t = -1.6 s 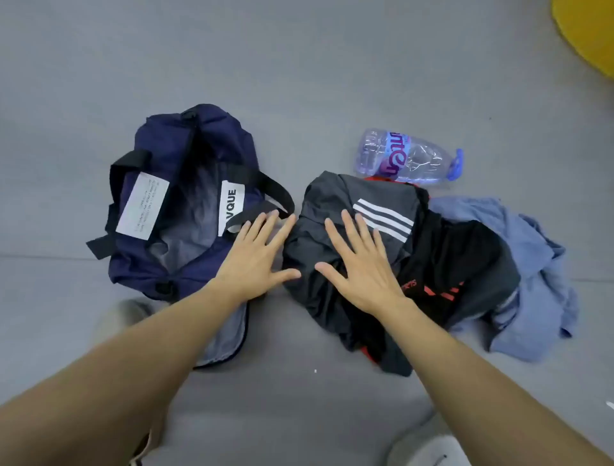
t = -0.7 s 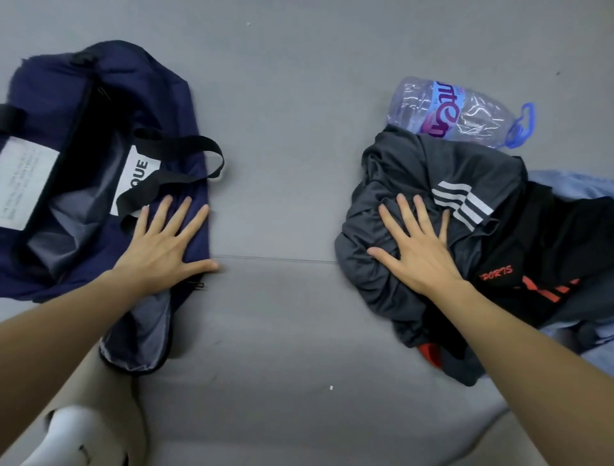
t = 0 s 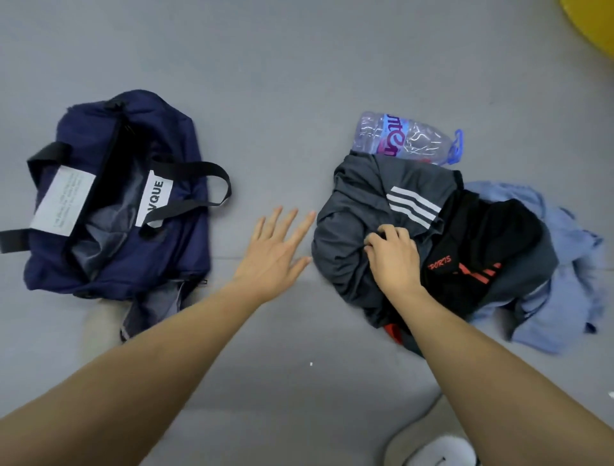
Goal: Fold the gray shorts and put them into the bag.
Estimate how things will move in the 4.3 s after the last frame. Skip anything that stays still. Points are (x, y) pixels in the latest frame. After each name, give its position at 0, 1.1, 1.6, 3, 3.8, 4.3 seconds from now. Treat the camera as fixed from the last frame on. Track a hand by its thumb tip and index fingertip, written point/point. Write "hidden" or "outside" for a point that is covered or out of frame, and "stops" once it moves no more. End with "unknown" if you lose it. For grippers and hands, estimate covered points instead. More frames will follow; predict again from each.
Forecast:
gray shorts with white stripes: (379, 221) (406, 246) hidden outside outside hidden
left hand: (310, 255)/(308, 212) (351, 318)/(301, 205) (173, 359)/(94, 259) (91, 420)/(112, 340) unknown
right hand: (369, 250)/(371, 242) outside unknown

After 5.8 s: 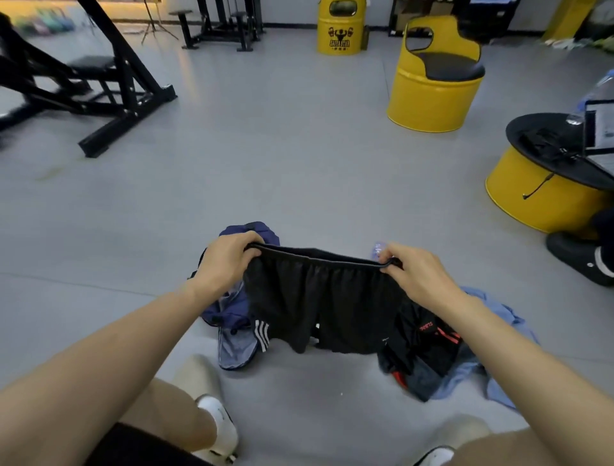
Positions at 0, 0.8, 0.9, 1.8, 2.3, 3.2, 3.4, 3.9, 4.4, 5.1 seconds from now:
gray shorts with white stripes: (321, 298) (321, 230) (326, 217) (320, 311) (318, 308) (306, 300) (299, 300) (296, 305) (328, 299) (328, 299)
left hand: (255, 250)/(263, 247) (265, 182)/(271, 179) (267, 179)/(273, 176) (277, 361)/(268, 367) (360, 347)/(360, 325) (319, 349)/(318, 319) (290, 341)/(289, 313) (281, 357)/(284, 333) (329, 344)/(328, 330) (318, 347)/(314, 330)
right hand: (384, 267)/(381, 267) (388, 196)/(376, 191) (395, 190)/(381, 185) (342, 369)/(344, 375) (373, 279)/(373, 268) (335, 260)/(339, 249) (307, 251)/(308, 241) (280, 281)/(283, 265) (338, 308)/(335, 294) (319, 271)/(316, 264)

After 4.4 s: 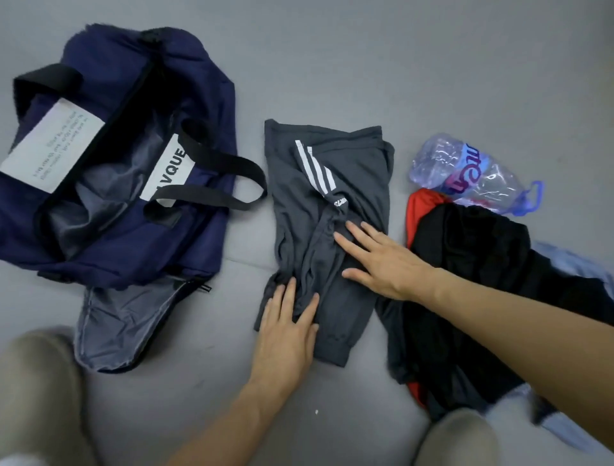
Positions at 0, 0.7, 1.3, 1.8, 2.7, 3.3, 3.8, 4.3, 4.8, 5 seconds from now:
gray shorts with white stripes: (324, 240) (324, 244) (306, 236) (315, 233) (319, 224) (319, 226) (316, 228) (315, 226) (314, 226) (312, 244)
left hand: (313, 324)/(313, 297) (291, 333)/(289, 303) (248, 315)/(253, 300) (270, 327)/(275, 310) (279, 341)/(293, 306) (285, 283)/(289, 250) (276, 291)/(288, 269) (271, 315)/(292, 283) (287, 285)/(261, 287) (286, 290)/(264, 289)
right hand: (343, 271)/(339, 232) (315, 181)/(311, 163) (272, 155)/(275, 128) (349, 385)/(320, 341) (335, 325)/(323, 307) (333, 299)/(331, 270) (317, 335)/(317, 288) (330, 315)/(322, 283) (344, 295)/(342, 285) (341, 302)/(343, 279)

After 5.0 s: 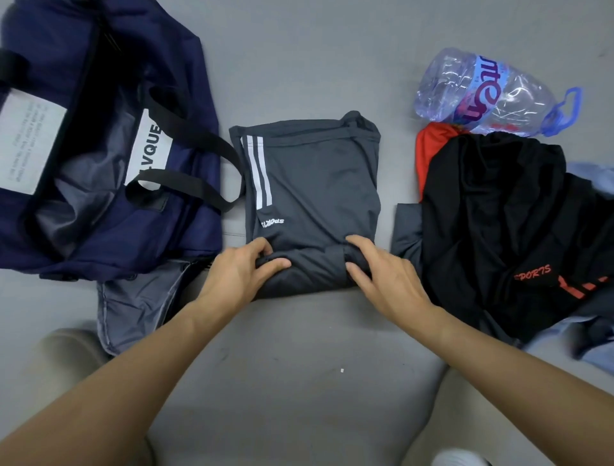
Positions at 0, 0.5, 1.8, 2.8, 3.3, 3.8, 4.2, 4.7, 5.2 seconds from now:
gray shorts with white stripes: (310, 207) (312, 206) (318, 220) (311, 238) (310, 232) (307, 230) (312, 237) (314, 245) (231, 152)
left hand: (289, 259)/(268, 261) (292, 299)/(299, 256) (304, 295)/(308, 246) (292, 242)/(275, 245) (278, 277)/(283, 233) (276, 220)/(258, 201) (288, 249)/(265, 213) (300, 225)/(295, 186) (224, 124)/(225, 32)
right hand: (349, 263)/(349, 238) (337, 294)/(337, 243) (359, 250)/(355, 227) (351, 244)/(358, 212) (347, 264)/(338, 222) (348, 239)/(342, 219) (343, 253)/(342, 243) (318, 242)/(312, 190) (247, 150)/(239, 48)

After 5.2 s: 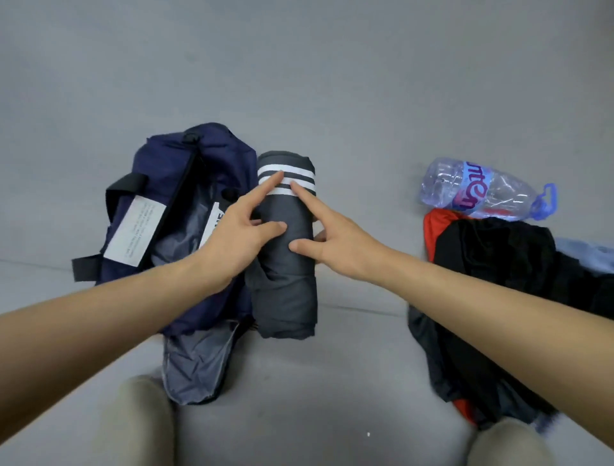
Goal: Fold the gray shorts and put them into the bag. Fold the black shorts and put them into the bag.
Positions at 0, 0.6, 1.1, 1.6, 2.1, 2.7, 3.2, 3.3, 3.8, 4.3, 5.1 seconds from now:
gray shorts with white stripes: (286, 245) (172, 223) (183, 229) (160, 215) (161, 214) (167, 205) (173, 188) stops
black shorts with red stripes: (513, 264) (513, 264) (513, 264) (513, 264) (513, 264) (513, 264) (513, 264) (513, 264) (496, 299) (519, 298) (320, 305)
navy duffel bag: (182, 226) (182, 226) (182, 240) (166, 233) (174, 233) (182, 231) (169, 221) stops
left hand: (281, 224)/(285, 172) (138, 204)/(147, 175) (122, 244)/(137, 207) (104, 212)/(99, 178) (112, 217)/(102, 186) (126, 225)/(107, 189) (156, 216)/(135, 179) (212, 210)/(198, 170) (402, 277)/(412, 241) (475, 281)/(500, 227) (249, 162)/(327, 227)
right hand: (294, 240)/(292, 178) (170, 213)/(163, 168) (179, 224)/(178, 191) (154, 207)/(152, 176) (148, 248)/(169, 201) (147, 250)/(164, 202) (196, 258)/(184, 221) (253, 254)/(244, 217) (493, 311)/(503, 273) (604, 244)/(586, 234) (416, 132)/(408, 146)

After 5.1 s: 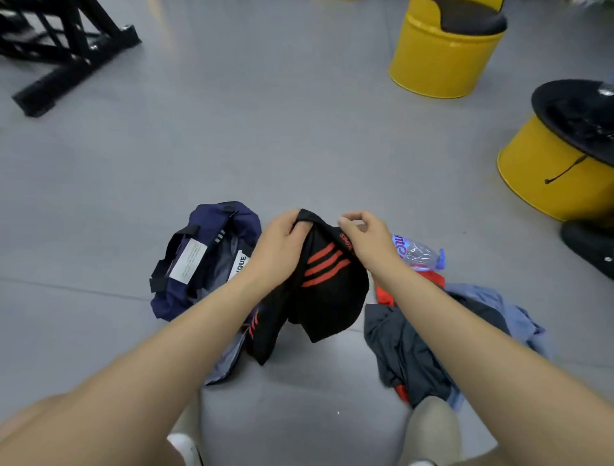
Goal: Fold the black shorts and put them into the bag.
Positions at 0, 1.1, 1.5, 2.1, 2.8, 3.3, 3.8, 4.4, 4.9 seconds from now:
black shorts with red stripes: (312, 283) (342, 248) (355, 271) (293, 216) (327, 284) (337, 274) (311, 266) (329, 240) (304, 291)
left hand: (306, 221)/(318, 232) (328, 230)/(328, 218) (353, 240)/(342, 182) (291, 160)/(277, 128) (330, 245)/(326, 210) (322, 261)/(324, 221) (306, 207)/(293, 171) (310, 256)/(309, 235) (295, 222)/(305, 191)
right hand: (338, 218)/(338, 221) (352, 186)/(345, 177) (354, 195)/(345, 191) (316, 282)/(326, 232) (322, 241)/(327, 249) (331, 225)/(332, 218) (327, 236)/(322, 233) (341, 208)/(347, 190) (315, 250)/(298, 211)

